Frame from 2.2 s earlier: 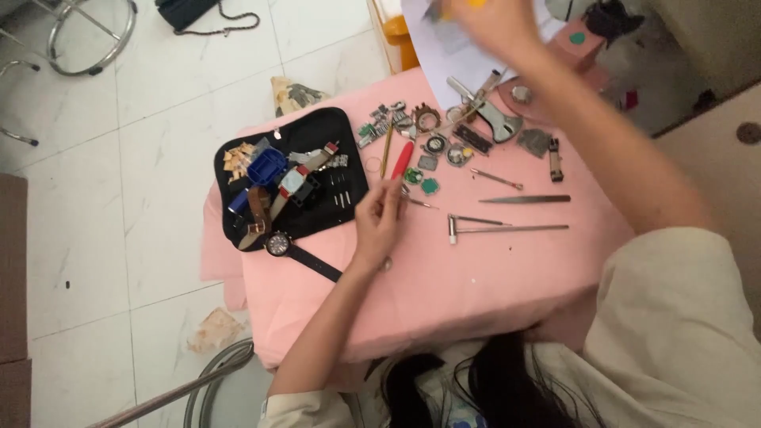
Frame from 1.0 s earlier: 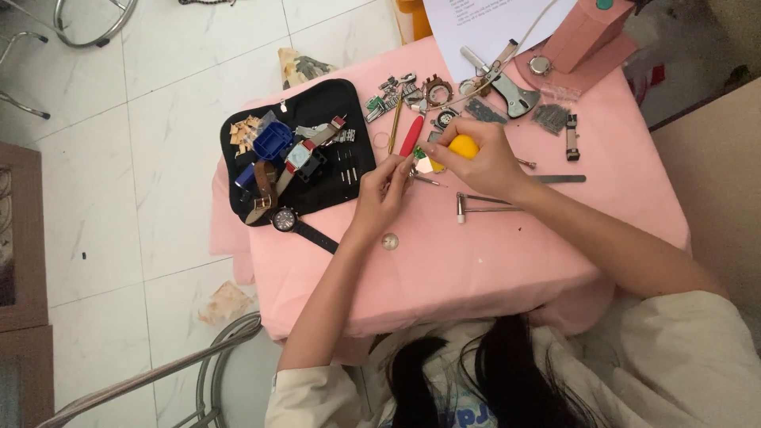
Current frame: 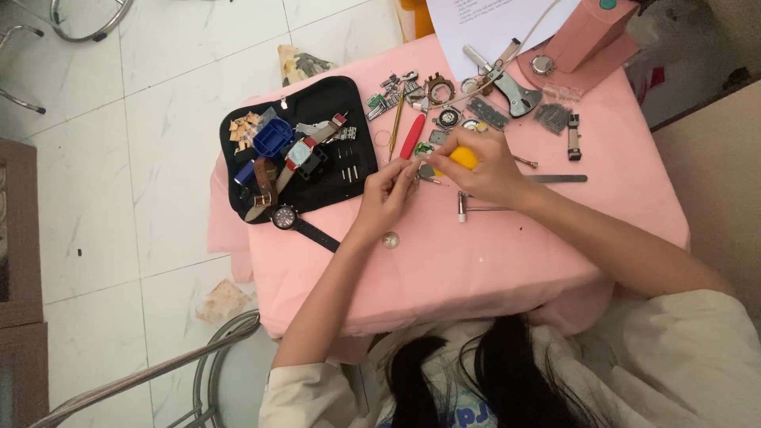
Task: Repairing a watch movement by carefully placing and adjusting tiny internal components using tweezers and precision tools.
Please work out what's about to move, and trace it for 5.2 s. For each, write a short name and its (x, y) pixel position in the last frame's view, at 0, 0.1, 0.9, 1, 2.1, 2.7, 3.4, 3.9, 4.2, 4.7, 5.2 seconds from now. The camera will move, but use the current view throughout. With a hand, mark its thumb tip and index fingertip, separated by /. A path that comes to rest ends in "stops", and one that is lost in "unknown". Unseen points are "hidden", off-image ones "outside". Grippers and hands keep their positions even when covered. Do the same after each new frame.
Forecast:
yellow watch case opener: (458, 159) (458, 159) (492, 136) (505, 122) (440, 183) stops
left hand: (414, 165)/(425, 174) (415, 165)/(425, 176) (402, 162)/(415, 170) (397, 160)/(408, 172) (415, 182)/(406, 138) (403, 220)/(436, 147) (409, 201)/(380, 132) (403, 206)/(369, 134) (403, 204)/(374, 138) (403, 200)/(375, 137) (406, 196)/(377, 136)
right hand: (430, 157)/(439, 156) (430, 157)/(439, 158) (467, 137)/(472, 139) (480, 119)/(487, 123) (433, 185)/(434, 178) (428, 210)/(416, 193) (411, 218)/(398, 202) (408, 207)/(404, 203) (409, 208)/(409, 201) (404, 202)/(404, 192) (409, 202)/(410, 198)

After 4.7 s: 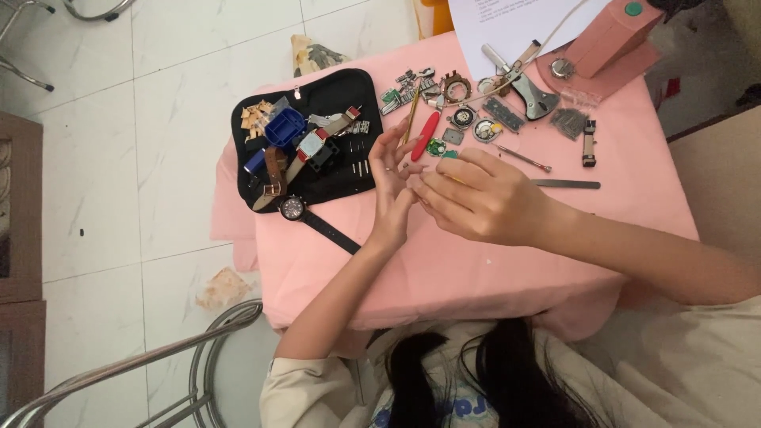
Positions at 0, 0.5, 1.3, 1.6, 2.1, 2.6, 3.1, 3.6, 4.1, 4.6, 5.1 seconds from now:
left hand: (416, 196)/(391, 130) (419, 193)/(393, 130) (419, 195)/(394, 131) (420, 193)/(397, 132) (421, 193)/(397, 131) (419, 193)/(396, 131) (415, 191)/(397, 132) (419, 191)/(397, 131) (429, 190)/(396, 128) (437, 192)/(394, 128) (436, 192)/(387, 128)
right hand: (421, 197)/(422, 187) (425, 198)/(426, 194) (426, 196)/(425, 188) (428, 196)/(430, 194) (429, 182)/(435, 176) (425, 198)/(426, 189) (426, 194)/(432, 193) (423, 190)/(431, 183) (435, 185)/(432, 180) (434, 197)/(434, 192) (433, 198)/(433, 196)

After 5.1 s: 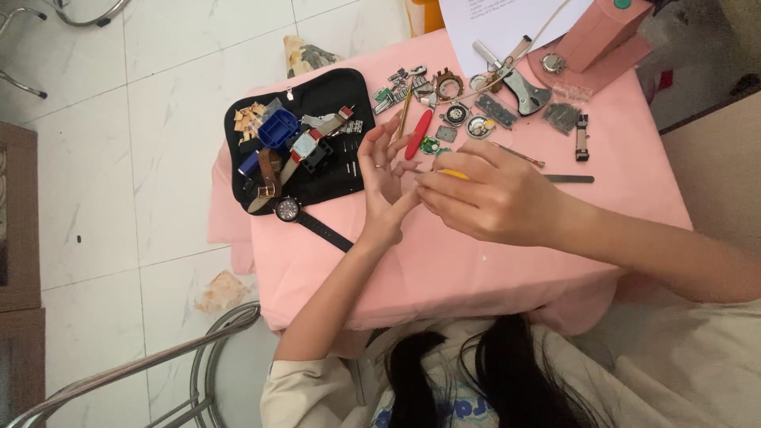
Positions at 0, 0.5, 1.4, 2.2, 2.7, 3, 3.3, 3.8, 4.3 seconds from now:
left hand: (430, 190)/(379, 127) (426, 183)/(374, 127) (425, 180)/(376, 127) (436, 175)/(382, 126) (405, 169)/(404, 173) (403, 168)/(397, 189) (426, 162)/(393, 113) (427, 164)/(381, 112) (422, 160)/(390, 117)
right hand: (425, 196)/(425, 194) (423, 193)/(424, 194) (427, 180)/(425, 175) (481, 139)/(467, 145) (485, 130)/(476, 126) (468, 135)/(467, 133) (459, 146)/(459, 143) (455, 153)/(455, 150) (443, 169)/(459, 150)

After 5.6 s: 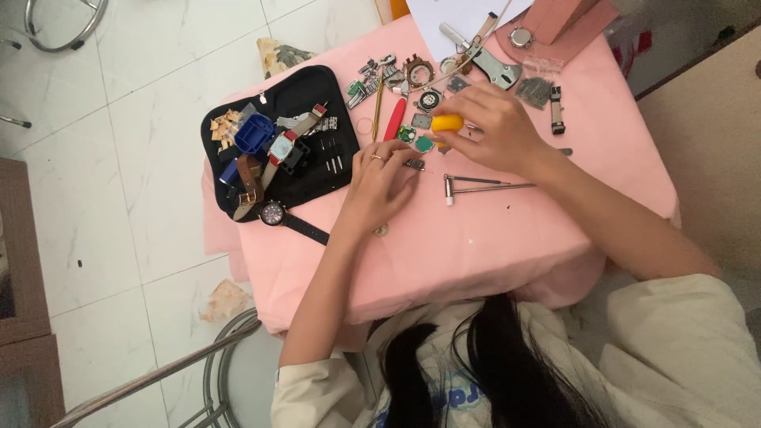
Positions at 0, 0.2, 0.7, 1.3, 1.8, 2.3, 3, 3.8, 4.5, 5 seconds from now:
yellow watch case opener: (446, 127) (451, 127) (454, 132) (449, 154) (442, 163) stops
left hand: (412, 176)/(418, 158) (414, 175)/(416, 161) (416, 170)/(413, 166) (412, 164)/(414, 163) (412, 160)/(419, 162) (430, 180)/(424, 144) (423, 171)/(422, 163) (419, 171)/(418, 167) stops
right hand: (432, 131)/(436, 114) (438, 121)/(443, 104) (441, 121)/(448, 107) (429, 139)/(443, 132) (417, 167)/(420, 154) (423, 147)/(428, 140) (419, 161)/(418, 148) (420, 164)/(422, 158) stops

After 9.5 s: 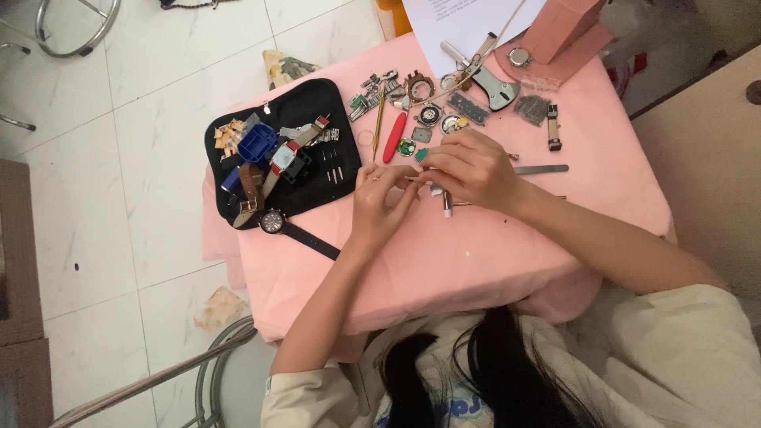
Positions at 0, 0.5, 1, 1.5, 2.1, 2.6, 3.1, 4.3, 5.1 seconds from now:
right hand: (419, 170)/(423, 163) (419, 172)/(422, 166) (417, 181)/(421, 167) (418, 179)/(419, 166) (423, 174)/(422, 167) (422, 175)/(422, 165) (423, 174)/(422, 164) (423, 178)/(423, 172) (426, 171)/(427, 182)

